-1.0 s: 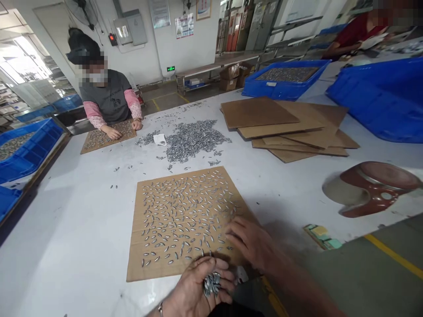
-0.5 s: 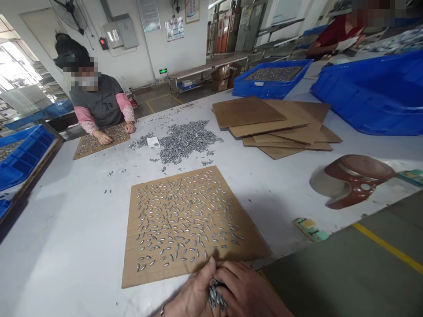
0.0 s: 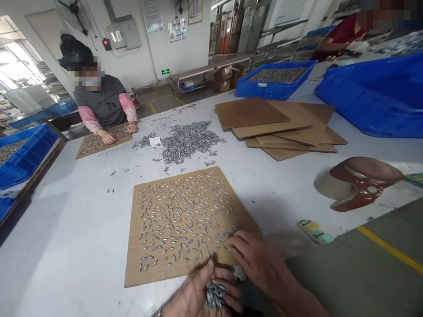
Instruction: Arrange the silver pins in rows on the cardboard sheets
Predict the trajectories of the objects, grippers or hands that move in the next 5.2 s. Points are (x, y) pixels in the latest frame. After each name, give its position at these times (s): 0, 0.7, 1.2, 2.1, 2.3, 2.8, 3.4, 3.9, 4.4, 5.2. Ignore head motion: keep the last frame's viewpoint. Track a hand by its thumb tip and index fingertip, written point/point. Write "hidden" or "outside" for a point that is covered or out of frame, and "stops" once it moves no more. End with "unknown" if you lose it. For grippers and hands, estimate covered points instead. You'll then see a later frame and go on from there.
left hand: (212, 256)/(235, 278) (209, 255)/(230, 281) (208, 255)/(230, 280) (212, 256)/(230, 276) (215, 255)/(242, 283) (207, 254)/(223, 265) (208, 250)/(226, 276) (206, 249)/(226, 276) unknown
right hand: (229, 242)/(229, 253) (223, 231)/(223, 240) (214, 234)/(215, 245) (216, 288)/(212, 290) (219, 293)/(212, 286) (217, 293)/(212, 297) (225, 217)/(221, 224) unknown

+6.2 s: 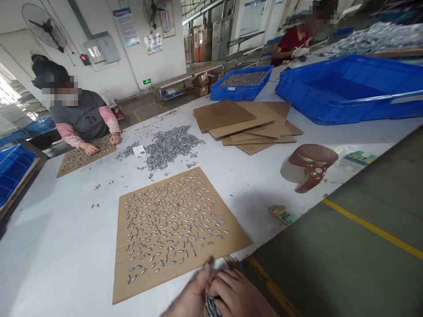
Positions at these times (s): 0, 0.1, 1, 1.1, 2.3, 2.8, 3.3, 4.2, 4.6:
handful of silver pins: (211, 305) (211, 307) (206, 290) (207, 290) hidden (208, 298) (205, 296) stops
left hand: (209, 262)/(221, 274) (209, 263)/(221, 273) (201, 256)/(219, 279) (202, 256)/(219, 279) unknown

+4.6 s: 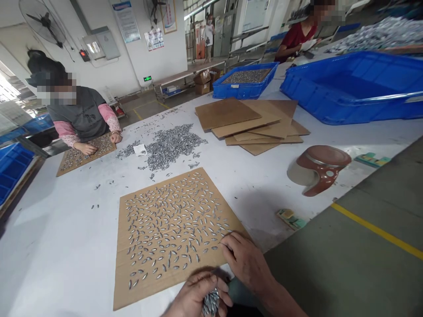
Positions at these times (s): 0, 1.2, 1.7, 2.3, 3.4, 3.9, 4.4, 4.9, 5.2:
handful of silver pins: (211, 303) (210, 289) (213, 311) outside hidden hidden hidden hidden hidden
left hand: (217, 274)/(225, 289) (203, 260)/(225, 279) (206, 269)/(227, 287) (206, 289)/(207, 299) (209, 289)/(208, 299) (208, 281)/(209, 297) (202, 278)/(205, 292) stops
right hand: (225, 241)/(224, 249) (226, 228)/(222, 232) (219, 303)/(213, 300) (217, 287)/(212, 291) (213, 237)/(214, 245) (217, 284)/(213, 290) (212, 241)/(213, 250) (212, 249)/(212, 259) (214, 249)/(214, 260)

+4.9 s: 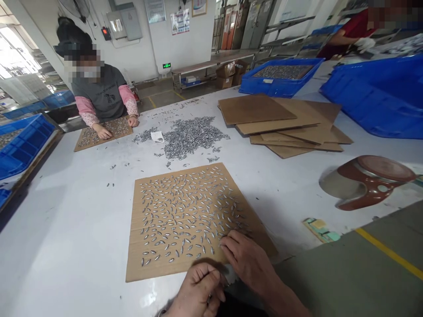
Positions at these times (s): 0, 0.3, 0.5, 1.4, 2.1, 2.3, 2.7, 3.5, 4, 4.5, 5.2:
handful of silver pins: hidden hidden (208, 300) (217, 299) (211, 302) (217, 309) (211, 302) (203, 304) (200, 308) hidden hidden
left hand: (219, 268)/(217, 283) (219, 268)/(217, 283) (218, 269)/(218, 283) (217, 266)/(232, 281) (208, 264)/(227, 280) (214, 266)/(231, 280) (216, 272)/(217, 283) (210, 274)/(209, 287) (210, 277)/(208, 289) (197, 293)/(200, 307) (191, 285)/(193, 302)
right hand: (226, 242)/(224, 252) (227, 242)/(226, 253) (229, 244)/(228, 254) (228, 273)/(224, 282) (222, 272)/(217, 274) (219, 299)/(214, 298) (226, 278)/(222, 284) (225, 252)/(223, 255) (224, 255)/(227, 261) (206, 257)/(204, 266) (203, 290)/(198, 298)

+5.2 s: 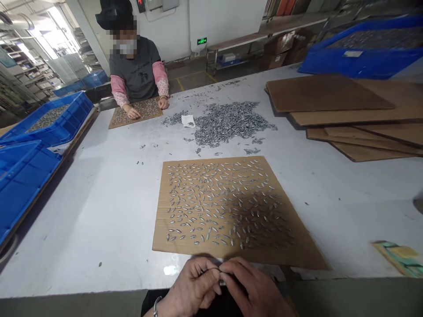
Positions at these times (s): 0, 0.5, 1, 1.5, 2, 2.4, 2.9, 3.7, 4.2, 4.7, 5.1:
handful of silver pins: hidden (191, 275) (197, 282) (202, 282) (202, 280) (207, 287) (201, 283) (201, 283) (202, 284) (203, 283) (209, 290)
left hand: (218, 267)/(215, 281) (198, 256)/(205, 259) (203, 259)/(208, 266) (209, 260)/(215, 267) (205, 254)/(218, 265) (202, 250)/(226, 270) (200, 249)/(219, 269) (200, 249)/(219, 270) (200, 251)/(219, 270) (198, 246)/(222, 266) (206, 252)/(226, 261)
right hand: (227, 274)/(221, 280) (235, 231)/(233, 236) (225, 218)/(227, 226) (227, 225)/(226, 233) (228, 232)/(226, 237) (222, 252)/(217, 259) (228, 223)/(228, 229) (222, 227)/(224, 236) (216, 227)/(215, 236) unknown

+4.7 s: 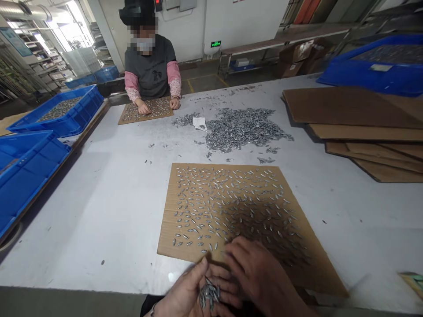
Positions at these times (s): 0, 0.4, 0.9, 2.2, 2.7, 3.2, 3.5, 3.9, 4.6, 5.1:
handful of silver pins: (210, 294) (216, 302) (208, 300) (202, 300) (207, 296) (214, 305) (210, 303) hidden hidden (195, 302)
left hand: (206, 254)/(231, 277) (215, 261)/(234, 273) (219, 271)/(218, 285) (214, 269)/(212, 282) (205, 260)/(226, 283) (217, 267)/(230, 291) (210, 265)/(225, 272) (213, 267)/(211, 286) (209, 269)/(207, 288) (203, 265)/(208, 284)

